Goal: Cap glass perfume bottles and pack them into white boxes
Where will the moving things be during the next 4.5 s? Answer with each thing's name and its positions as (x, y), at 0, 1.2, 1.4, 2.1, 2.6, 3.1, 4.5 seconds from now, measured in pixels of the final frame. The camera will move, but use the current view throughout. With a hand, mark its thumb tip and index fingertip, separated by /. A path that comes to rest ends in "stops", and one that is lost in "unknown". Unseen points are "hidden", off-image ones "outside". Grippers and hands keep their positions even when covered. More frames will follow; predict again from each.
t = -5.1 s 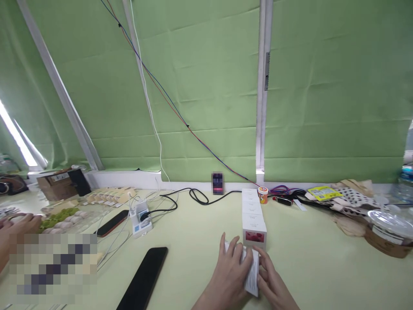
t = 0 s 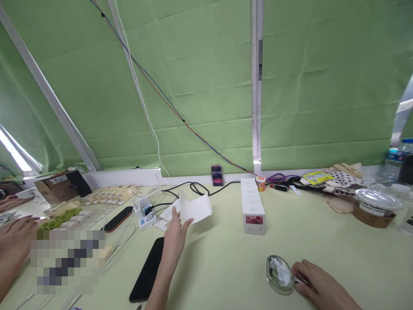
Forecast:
white box with red picture: (255, 222) (255, 222) (255, 222) (255, 222) (252, 224) (260, 248) (220, 220)
glass perfume bottle with green label: (280, 274) (273, 265) (260, 261) (315, 227) stops
silver bottle cap: (299, 279) (308, 258) (313, 255) (332, 235) (336, 239) stops
left hand: (192, 219)/(185, 213) (287, 294)/(275, 253) (273, 287)/(258, 253) (312, 237)/(310, 220) (249, 241)/(251, 231) (267, 277)/(263, 230) (225, 218)/(227, 209)
right hand: (300, 284)/(296, 285) (309, 260)/(305, 258) (312, 257)/(309, 253) (332, 235)/(330, 234) (253, 216)/(250, 209) (272, 239)/(262, 234) (291, 236)/(293, 242)

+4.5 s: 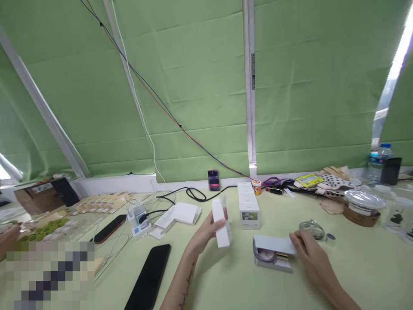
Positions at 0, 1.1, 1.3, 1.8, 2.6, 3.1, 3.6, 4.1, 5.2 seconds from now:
white box with red picture: (221, 224) (225, 230) (198, 205) (199, 199) stops
white cardboard insert: (274, 250) (281, 253) (279, 249) (275, 250) (206, 204) (180, 204) stops
glass perfume bottle with pink label: (265, 255) hidden hidden (267, 253) (284, 262) (284, 263) (289, 252) (311, 253) (320, 241)
gold bottle cap: (282, 257) hidden hidden (283, 257) (298, 263) (296, 267) (307, 260) (334, 255) (339, 248)
left hand: (224, 223)/(226, 214) (214, 213)/(223, 216) (198, 201)/(208, 204) (265, 259)/(262, 240) (189, 210)/(192, 210) (287, 282)/(293, 251) (300, 274)/(290, 249) (317, 260)/(305, 245) (239, 228)/(236, 218)
right hand: (289, 238)/(291, 245) (251, 259)/(239, 254) (264, 266)/(253, 261) (299, 253)/(286, 249) (301, 269)/(291, 259) (294, 268)/(292, 272) (308, 262)/(300, 259) (333, 256)/(331, 256) (251, 216)/(246, 214)

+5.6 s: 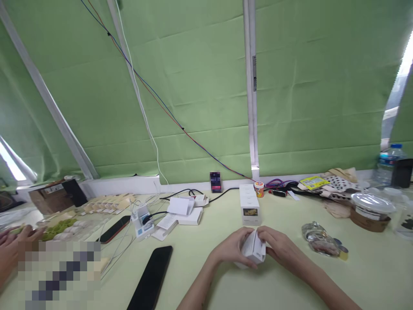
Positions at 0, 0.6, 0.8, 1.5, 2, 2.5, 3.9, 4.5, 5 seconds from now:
white box with light green picture: (254, 248) (252, 240) (254, 244) (217, 225) (232, 231) (208, 211) (215, 215) stops
white cardboard insert: hidden hidden (265, 246) (256, 248) (275, 252) (254, 249) (266, 250) (269, 253) (269, 253)
glass perfume bottle with pale label: hidden hidden hidden hidden hidden hidden (259, 251) (259, 252) (315, 259)
silver bottle cap: hidden hidden hidden hidden hidden hidden (278, 260) (285, 260) (339, 266)
left hand: (258, 274)/(259, 232) (258, 263)/(251, 226) (259, 269)/(255, 233) (216, 212)/(219, 216) (225, 219)/(232, 226) (198, 208)/(211, 209) (261, 267)/(263, 241) (261, 263)/(262, 240) (311, 265)/(301, 251)
right hand: (265, 244)/(258, 245) (265, 239)/(258, 240) (261, 238)/(262, 250) (263, 241)/(260, 240) (247, 237)/(243, 232) (256, 248)/(257, 255) (274, 251)/(271, 259) (286, 262)/(281, 261) (335, 267)/(333, 262)

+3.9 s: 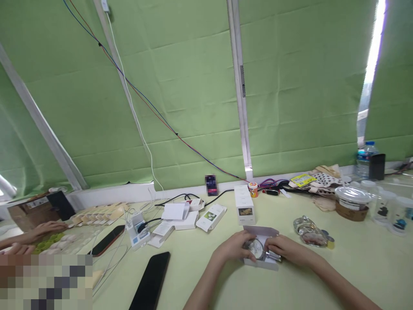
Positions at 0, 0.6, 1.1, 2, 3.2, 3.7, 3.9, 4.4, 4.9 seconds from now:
white box with yellow picture: (245, 214) (245, 214) (245, 214) (245, 214) (244, 215) (250, 240) (248, 240) (251, 239) (246, 245)
white cardboard insert: (261, 245) (263, 247) (263, 247) (258, 249) (188, 208) stops
glass perfume bottle with pale label: (256, 249) (256, 249) (307, 251) (319, 248) stops
silver bottle cap: (273, 255) (280, 255) (328, 255) (337, 248) stops
left hand: (258, 264)/(259, 239) (257, 260)/(258, 238) (303, 256)/(293, 244) (295, 277)/(288, 241) (212, 217)/(203, 206) (250, 266)/(249, 222) (246, 256)/(250, 228) (244, 244)/(246, 236) (249, 248)/(249, 231)
right hand: (270, 247)/(267, 255) (281, 256)/(276, 256) (325, 257)/(323, 253) (335, 252)/(331, 248) (252, 213)/(245, 206) (259, 236)/(254, 238) (259, 238)/(256, 242) (258, 238)/(255, 238) (259, 237)/(253, 236)

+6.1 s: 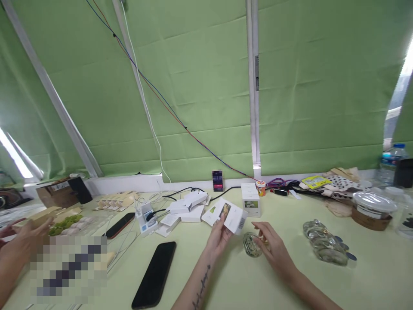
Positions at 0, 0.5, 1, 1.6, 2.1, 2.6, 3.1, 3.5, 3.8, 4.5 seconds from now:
white box with yellow picture: (228, 215) (236, 219) (235, 220) (242, 223) (229, 214) (221, 210) (178, 204) (177, 203) (194, 200) (198, 198)
white cardboard insert: hidden hidden hidden hidden hidden (246, 213) (230, 202) (217, 202) (210, 205) (210, 205)
left hand: (226, 212)/(228, 213) (236, 220)/(237, 216) (236, 220)/(237, 217) (230, 216)/(233, 217) (228, 217)/(218, 208) (222, 212)/(216, 204) (178, 205)/(176, 204) (177, 199)/(174, 198) (184, 199)/(180, 198) (260, 256)/(255, 233)
right hand: (257, 236)/(252, 225) (256, 226)/(251, 219) (254, 227)/(249, 218) (254, 229)/(255, 211) (246, 222)/(242, 217) (236, 219)/(235, 215) (242, 202)/(244, 206) (224, 214)/(221, 206) (265, 243)/(256, 237) (266, 240)/(261, 241)

